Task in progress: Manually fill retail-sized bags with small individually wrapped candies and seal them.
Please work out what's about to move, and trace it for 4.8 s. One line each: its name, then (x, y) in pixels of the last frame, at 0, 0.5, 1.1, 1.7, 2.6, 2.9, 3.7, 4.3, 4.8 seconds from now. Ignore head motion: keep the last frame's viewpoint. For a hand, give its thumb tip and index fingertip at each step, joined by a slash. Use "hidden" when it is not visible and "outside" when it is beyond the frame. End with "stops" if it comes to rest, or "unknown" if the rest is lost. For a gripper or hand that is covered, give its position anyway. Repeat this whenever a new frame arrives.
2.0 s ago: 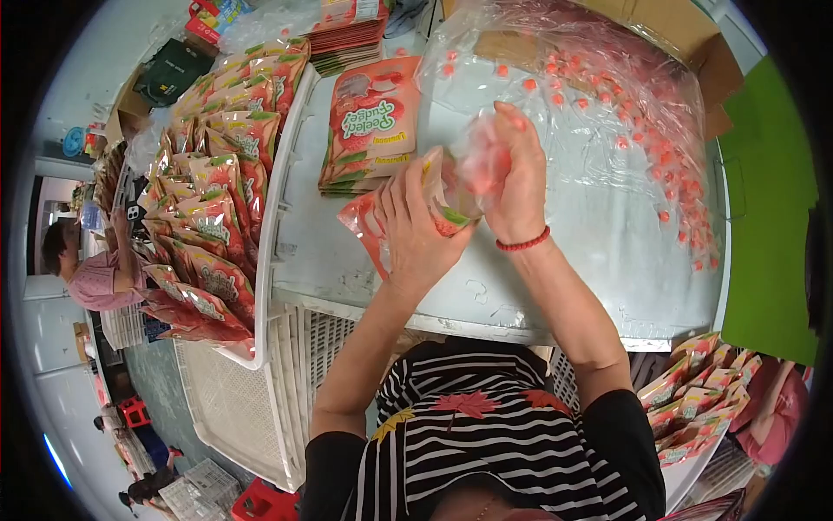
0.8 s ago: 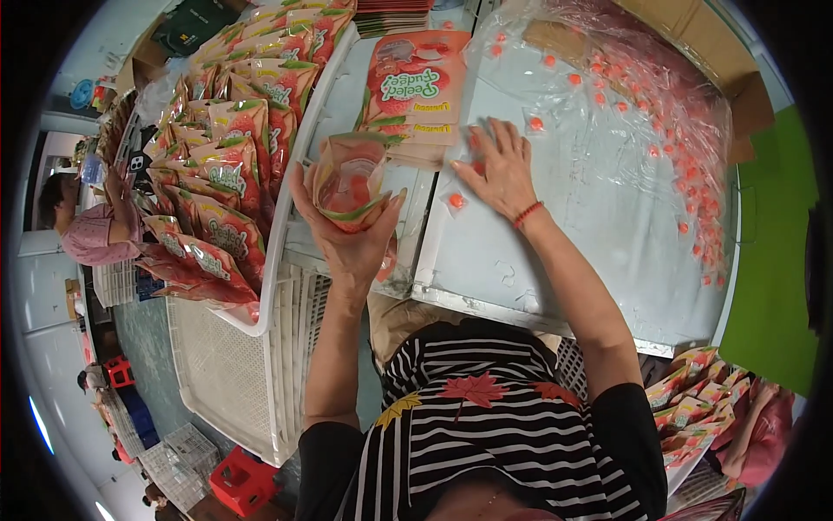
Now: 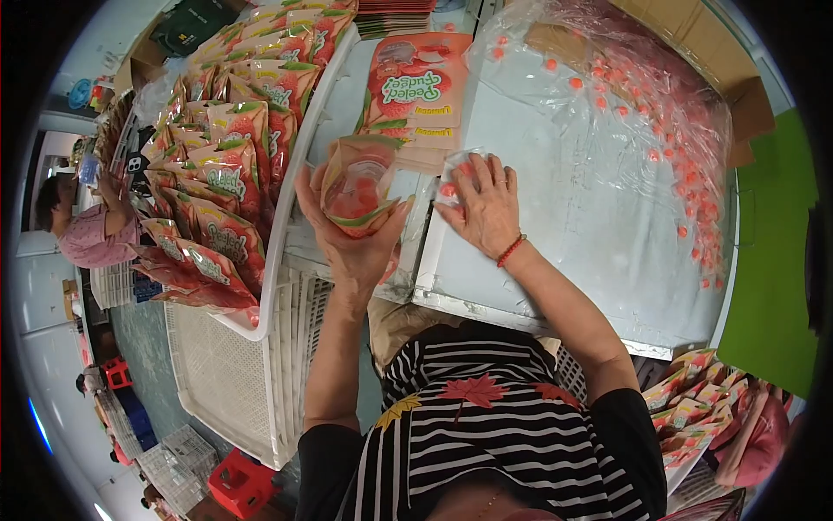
red Peeled Fudge pouch: (358, 202) (386, 200) (440, 186) (451, 197) (466, 182) (472, 175) (462, 199) (479, 238) (472, 249)
handful of wrapped red candies: (462, 180) (468, 188) (550, 139) (510, 153) hidden hidden hidden hidden hidden
single wrapped red candy: hidden hidden hidden (524, 263) (535, 293) (558, 252) hidden hidden hidden
left hand: (406, 207)/(303, 168) (425, 214)/(333, 165) (508, 205)/(440, 136) (521, 205)/(471, 137) (513, 213)/(430, 146) (520, 209)/(445, 135) (512, 199)/(406, 122) (454, 190)/(473, 183) (432, 203)/(444, 192)
right hand: (444, 205)/(460, 174) (442, 211)/(445, 177) (565, 100)/(553, 115) (518, 107)/(511, 133) (533, 306)/(535, 275) (554, 248)/(549, 238) (506, 181)/(515, 171) (541, 214)/(556, 191) (513, 207)/(533, 186)

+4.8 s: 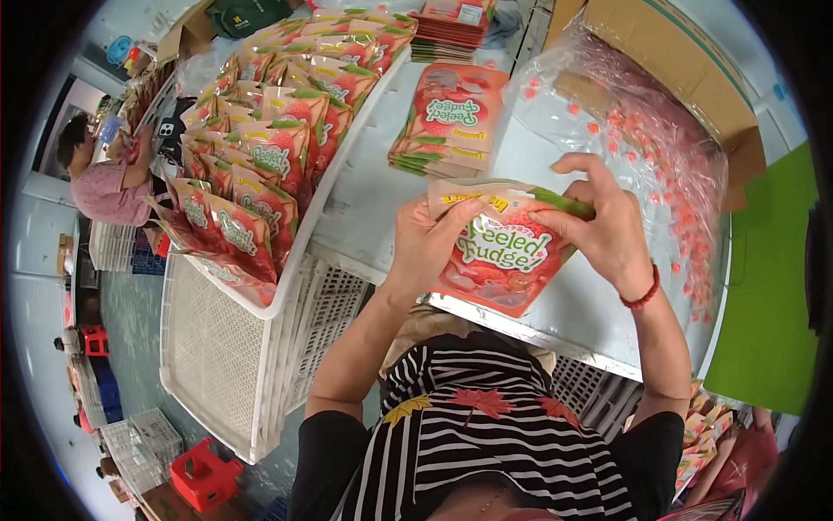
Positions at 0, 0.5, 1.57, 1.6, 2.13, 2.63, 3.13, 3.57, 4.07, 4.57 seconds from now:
red Peeled Fudge pouch: (502, 245) (496, 255) (424, 277) (413, 278) (249, 279) (166, 346) (171, 232) (168, 218) (175, 209) (211, 180)
left hand: (473, 202)/(483, 196) (480, 214)/(486, 215) (397, 238)/(399, 241) (384, 239)/(388, 242) (325, 324)/(226, 307) (206, 365)/(204, 352) (182, 235)/(165, 235) (196, 236)/(175, 227) (171, 213)/(168, 217) (204, 198)/(204, 191)
right hand: (541, 211)/(559, 196) (521, 242)/(537, 231) (477, 255)/(484, 239) (465, 259)/(480, 243) (278, 315)/(275, 298) (238, 248)/(250, 265) (396, 226)/(394, 238) (401, 244)/(399, 250) (422, 250)/(422, 256) (440, 261)/(440, 260)

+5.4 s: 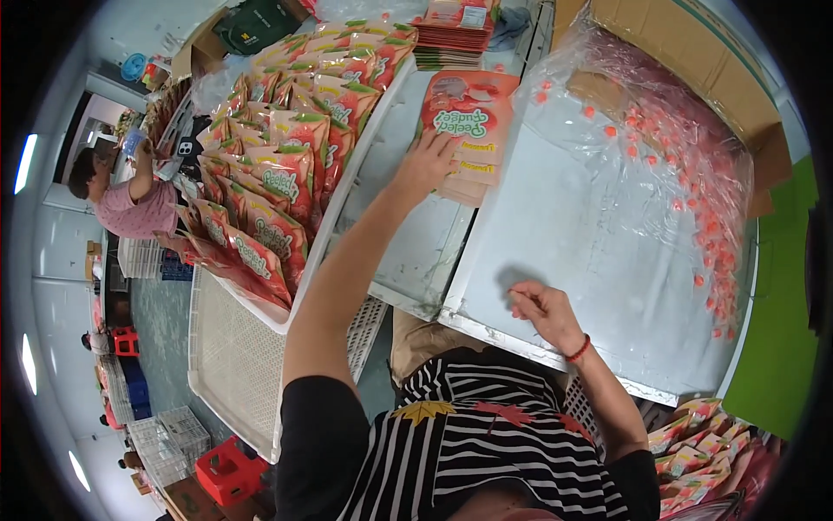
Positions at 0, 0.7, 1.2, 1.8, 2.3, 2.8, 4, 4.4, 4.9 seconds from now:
red Peeled Fudge pouch: (465, 117) (466, 113) (466, 116) (518, 178) (537, 209) (571, 226) (554, 261) (539, 250) (518, 275)
left hand: (452, 161)/(455, 146) (450, 150)/(462, 133) (481, 160)/(464, 151) (536, 227)/(540, 208) (550, 258)/(572, 233) (585, 305)/(611, 261) (551, 330)/(593, 249) (550, 278)/(551, 204) (531, 304)/(528, 236)
right hand: (515, 296)/(510, 294) (518, 291)/(513, 290) (525, 271)/(517, 270) (550, 230)/(557, 235) (580, 247)/(566, 244) (616, 244)/(583, 236) (566, 266)/(549, 264) (660, 219)/(651, 217) (686, 212)/(692, 202)

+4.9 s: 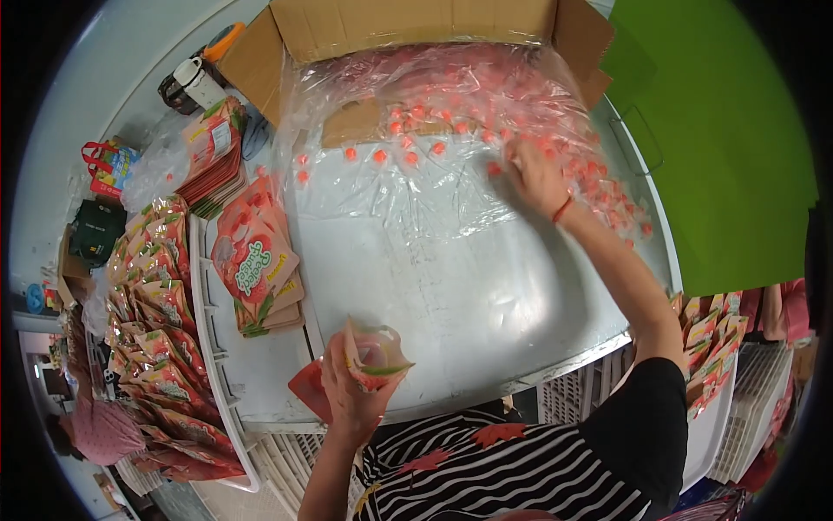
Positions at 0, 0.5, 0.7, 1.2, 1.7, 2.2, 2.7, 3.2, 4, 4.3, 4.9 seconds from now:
red Peeled Fudge pouch: (354, 374) (354, 363) (351, 359) (338, 348) (333, 340) (321, 385) (316, 398) (309, 406) (306, 408) (310, 410) (302, 411)
pile of wrapped red candies: (527, 130) (527, 130) (527, 130) (480, 114) (481, 138) (486, 155) (510, 145) stops
small batch of wrapped red candies: hidden hidden hidden hidden hidden hidden (384, 272) (358, 300) (358, 300) (358, 300) (352, 305)
left hand: (401, 373)/(345, 333) (404, 364)/(347, 320) (403, 363)/(346, 317) (390, 355)/(331, 310) (381, 342)/(326, 300) (366, 378)/(300, 346) (362, 390)/(293, 362) (351, 399)/(279, 378) (347, 399)/(274, 381) (348, 400)/(276, 382) (337, 401)/(265, 385)
right hand: (511, 163)/(510, 149) (530, 88)/(534, 75) (521, 88)/(530, 75) (508, 65)/(511, 53) (487, 110)/(488, 89) (489, 124)/(486, 91) (385, 293)/(376, 258) (447, 257)/(449, 220) (449, 275)/(443, 248) (434, 318)/(449, 267) (340, 331)/(328, 295)

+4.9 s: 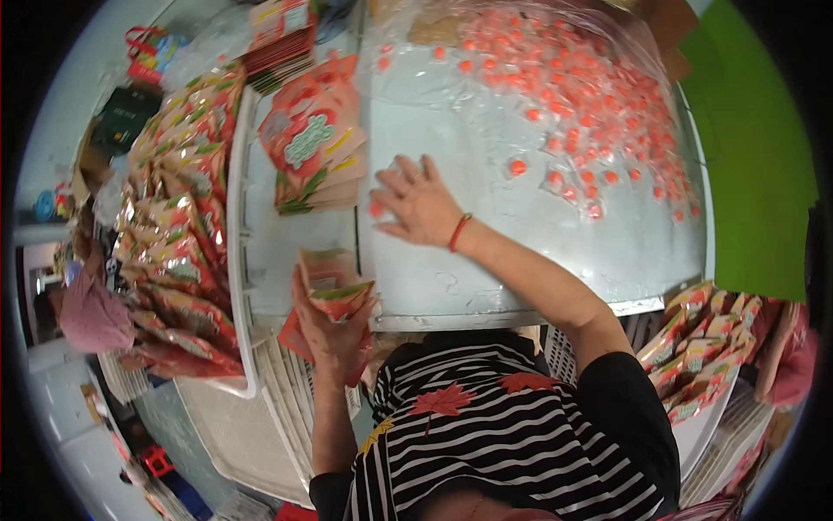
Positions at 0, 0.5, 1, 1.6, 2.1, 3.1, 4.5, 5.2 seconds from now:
red Peeled Fudge pouch: (328, 306) (339, 300) (338, 302) (342, 302) (344, 300) (348, 297) (354, 294) (371, 264)
small batch of wrapped red candies: (406, 198) (418, 218) stops
small batch of wrapped red candies: hidden (556, 176) (534, 179) (534, 179) (536, 178) (504, 179) (448, 205) (448, 205)
small batch of wrapped red candies: hidden hidden hidden hidden hidden hidden (582, 208) (516, 208)
left hand: (368, 302)/(292, 269) (380, 293)/(303, 257) (379, 296)/(301, 260) (383, 296)/(304, 259) (387, 295)/(309, 258) (387, 294)/(315, 256) (390, 290)/(319, 251) (423, 274)/(362, 221)
right hand: (385, 226)/(380, 186) (546, 181)/(563, 155) (620, 171)/(608, 158) (582, 165)/(582, 148) (567, 177)/(563, 163) (519, 183)/(526, 143) (602, 249)/(629, 205) (500, 212)/(504, 203)

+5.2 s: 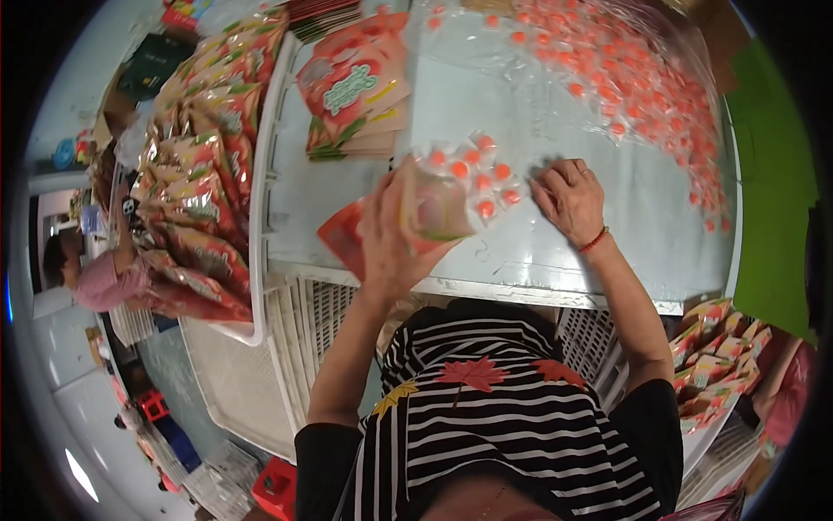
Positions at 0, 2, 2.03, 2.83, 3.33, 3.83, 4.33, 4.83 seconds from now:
red Peeled Fudge pouch: (401, 219) (374, 219) (374, 219) (387, 211) (390, 210) (333, 235) (336, 237) (357, 216)
handful of wrapped red candies: hidden (487, 147) (485, 141) (433, 165) hidden hidden hidden hidden
handful of wrapped red candies: hidden (397, 164) (397, 164) (397, 164) (397, 164) (397, 164) (403, 179) (305, 207)
left hand: (453, 236)/(398, 173) (436, 218)/(367, 170) (437, 218)/(370, 169) (450, 212)/(390, 160) (443, 201)/(397, 159) (391, 236)/(316, 217) (396, 236)/(285, 227) (437, 213)/(345, 177)
right hand: (536, 186)/(541, 178) (473, 130)/(479, 142) (470, 121)/(473, 135) (431, 131)/(431, 140) (400, 192)/(410, 173) (453, 169)/(461, 133) (413, 175)/(417, 163) (369, 170)/(381, 171)

